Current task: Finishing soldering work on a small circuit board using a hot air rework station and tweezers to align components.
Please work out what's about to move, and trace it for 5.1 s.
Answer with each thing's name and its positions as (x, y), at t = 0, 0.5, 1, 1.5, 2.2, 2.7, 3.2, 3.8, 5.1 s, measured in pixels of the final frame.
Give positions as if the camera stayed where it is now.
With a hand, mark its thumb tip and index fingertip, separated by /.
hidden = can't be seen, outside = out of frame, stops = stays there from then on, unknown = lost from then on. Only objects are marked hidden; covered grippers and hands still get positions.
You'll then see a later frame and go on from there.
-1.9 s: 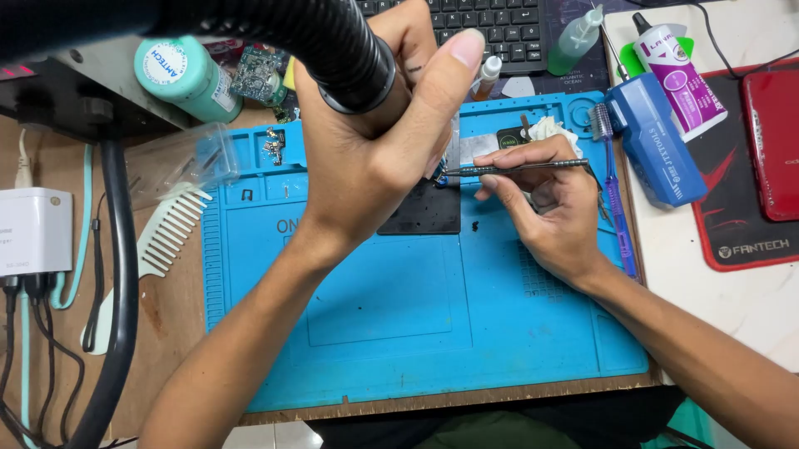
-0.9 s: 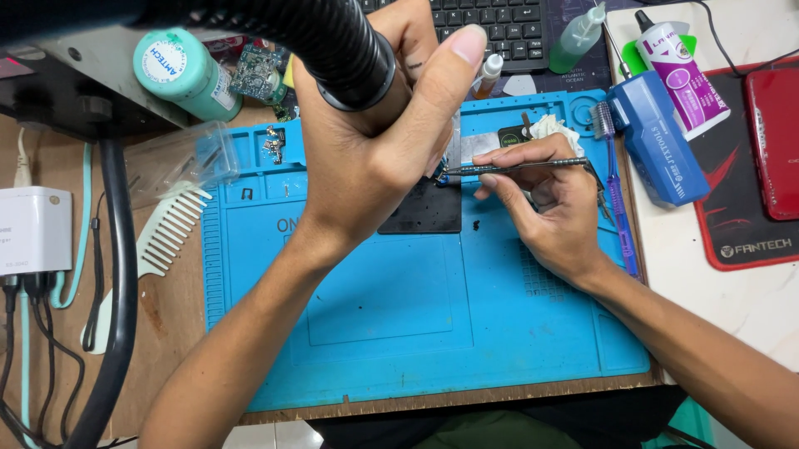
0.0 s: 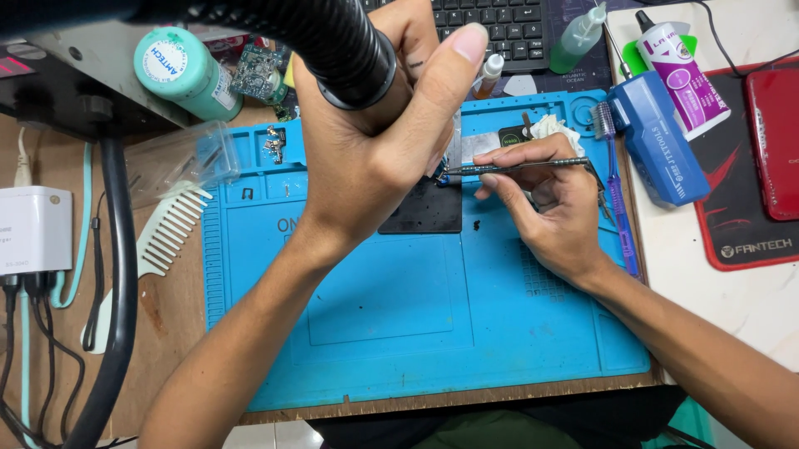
black hot air gun with hose: (372, 94) (372, 92) (367, 91) (368, 90) (301, 62) (283, 74) (284, 76) (298, 81) (139, 155)
metal tweezers: (516, 166) (516, 166) (519, 166) (518, 166) (528, 159) (531, 155) (526, 160) (524, 161) (547, 161)
left hand: (476, 31)/(405, 118) (474, 37)/(405, 118) (476, 33)/(405, 117) (475, 34)/(404, 118) outside/(370, 60) (320, 16)/(291, 54) (336, 21)/(304, 73) (338, 9)/(305, 66) (177, 121)/(181, 173)
right hand: (487, 175)/(498, 161) (487, 176)/(498, 161) (490, 176)/(504, 160) (488, 176)/(499, 161) (499, 170)/(517, 155) (504, 165)/(519, 149) (498, 171)/(516, 154) (498, 171)/(515, 156) (514, 167)/(523, 148)

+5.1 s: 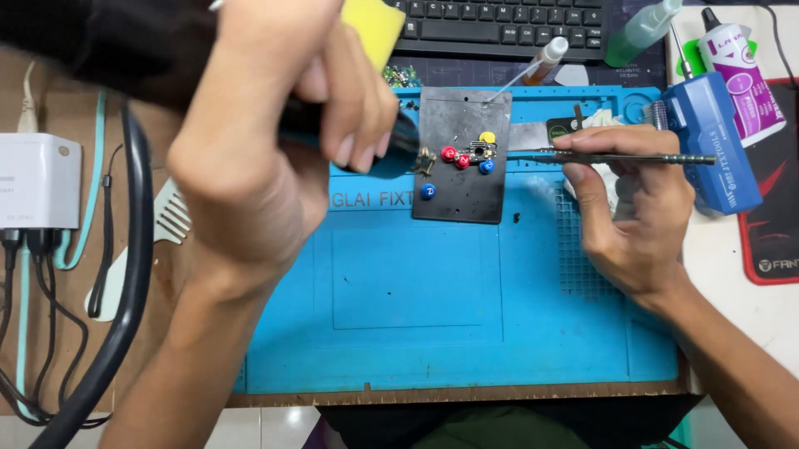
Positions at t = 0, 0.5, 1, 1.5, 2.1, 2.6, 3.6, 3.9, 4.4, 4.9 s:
black hot air gun with hose: (212, 100) (116, 216) (198, 236) (202, 239) (203, 235) (210, 231) (194, 230) (188, 227) (194, 219) (200, 216)
metal tweezers: (609, 157) (540, 177) (530, 198) (521, 197) (523, 170) (536, 171) (543, 170) (552, 157) (555, 163) (577, 149)
left hand: (260, 64)/(254, 127) (138, 127)/(159, 192) (223, 167)/(224, 221) (230, 170)/(226, 227) (225, 165)/(232, 220) (230, 161)/(231, 218) (218, 160)/(223, 215) (204, 155)/(215, 212) (212, 150)/(219, 206) (216, 144)/(223, 199)
right hand: (570, 162)/(585, 142) (515, 182)/(520, 165) (508, 196)/(508, 188) (507, 194)/(495, 185) (505, 180)/(508, 162) (510, 178)/(519, 163) (514, 176)/(525, 163) (524, 164)/(541, 147) (527, 170)/(539, 154) (557, 153)/(577, 137)

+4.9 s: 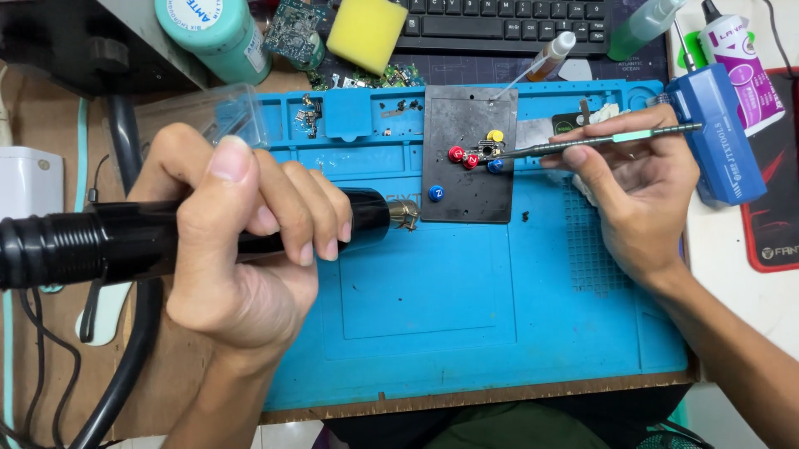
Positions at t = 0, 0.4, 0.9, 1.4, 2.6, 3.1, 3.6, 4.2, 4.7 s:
metal tweezers: (593, 142) (592, 136) (597, 137) (608, 151) (551, 173) (555, 173) (571, 183) (564, 183) (562, 183)
right hand: (572, 147)/(593, 130) (575, 138)/(590, 133) (575, 141)/(583, 130) (572, 154)/(591, 138) (510, 188)/(532, 158) (513, 191)/(533, 163) (529, 201)/(546, 175) (527, 202)/(534, 179) (528, 204)/(532, 182)

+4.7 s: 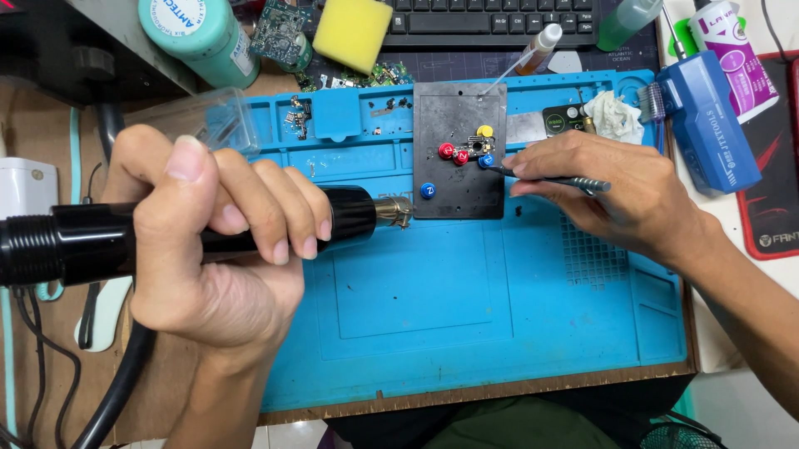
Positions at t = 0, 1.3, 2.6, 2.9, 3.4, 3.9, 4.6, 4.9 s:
black hot air gun with hose: (197, 232) (206, 231) (207, 231) (207, 230) (200, 230) (200, 230) (205, 224) (211, 219)
metal tweezers: (549, 177) (570, 175) (576, 181) (563, 201) (544, 207) (544, 207) (584, 121) (596, 124)
right hand: (517, 199)/(519, 177) (526, 181)/(561, 167) (527, 181)/(563, 172) (518, 202)/(547, 188) (507, 208)/(526, 192) (506, 208)/(526, 192) (566, 129)/(586, 112) (576, 128)/(595, 115)

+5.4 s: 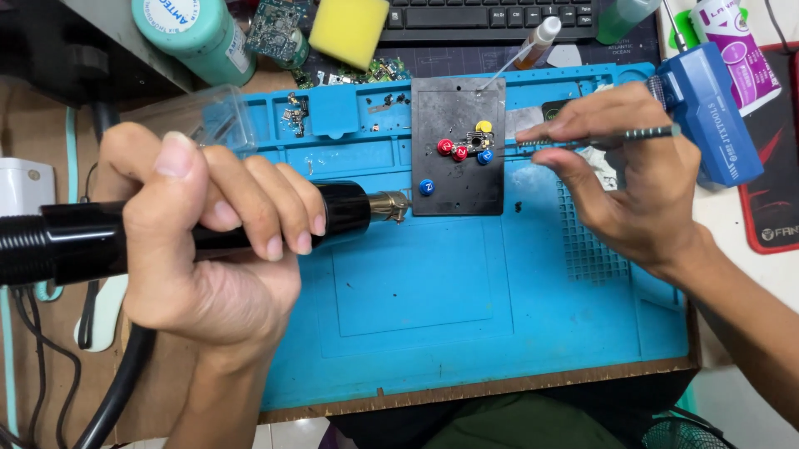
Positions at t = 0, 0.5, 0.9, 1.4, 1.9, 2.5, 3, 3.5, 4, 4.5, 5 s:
black hot air gun with hose: (187, 229) (54, 260) outside hidden outside outside outside stops
metal tweezers: (587, 140) (549, 130) (306, 299) (149, 365) (295, 315) (353, 325) (529, 190) (529, 238) (533, 237) (635, 160) (713, 90)
black magnetic holder plate with small circuit board: (458, 146) (458, 146) (458, 146) (458, 146) (458, 146) (458, 146) (458, 146) (458, 146) (458, 146) (487, 154) (510, 146)
left hand: (189, 153)/(206, 214) outside unknown
right hand: (539, 154)/(572, 130) (517, 153)/(525, 128) (326, 296)/(298, 285) (168, 313)/(124, 343) (321, 289)/(311, 287) (371, 308)/(342, 301) (527, 202)/(515, 191) (525, 238)/(508, 205) (529, 231)/(508, 210) (616, 162)/(585, 182) (777, 62)/(679, 89)

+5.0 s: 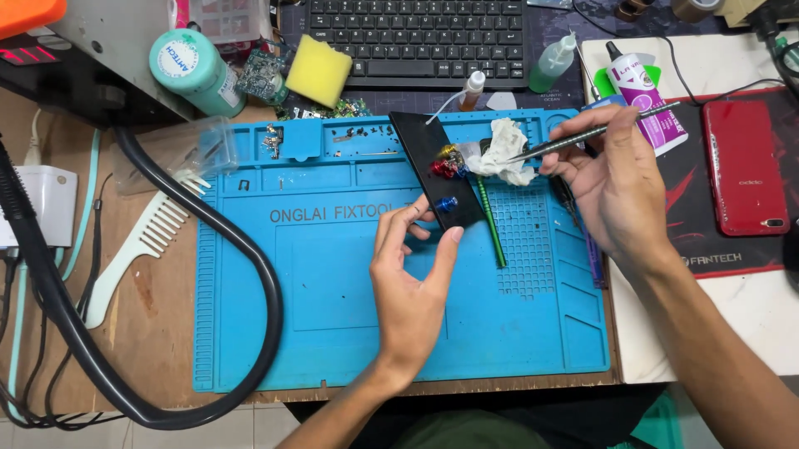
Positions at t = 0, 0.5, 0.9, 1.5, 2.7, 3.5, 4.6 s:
metal tweezers: (593, 131) (544, 193) (536, 190) (531, 191) (563, 147) (518, 177) (524, 182)
left hand: (455, 231)/(435, 201) (471, 226)/(444, 190) (477, 233)/(447, 194) (478, 234)/(449, 196) (405, 233)/(396, 201) (421, 240)/(425, 227) (494, 237)/(492, 234)
right hand: (631, 110)/(572, 129) (511, 198)/(524, 184) (502, 198)/(515, 183) (502, 197)/(511, 182) (533, 155)/(560, 142) (524, 178)/(518, 165) (531, 179)/(518, 173)

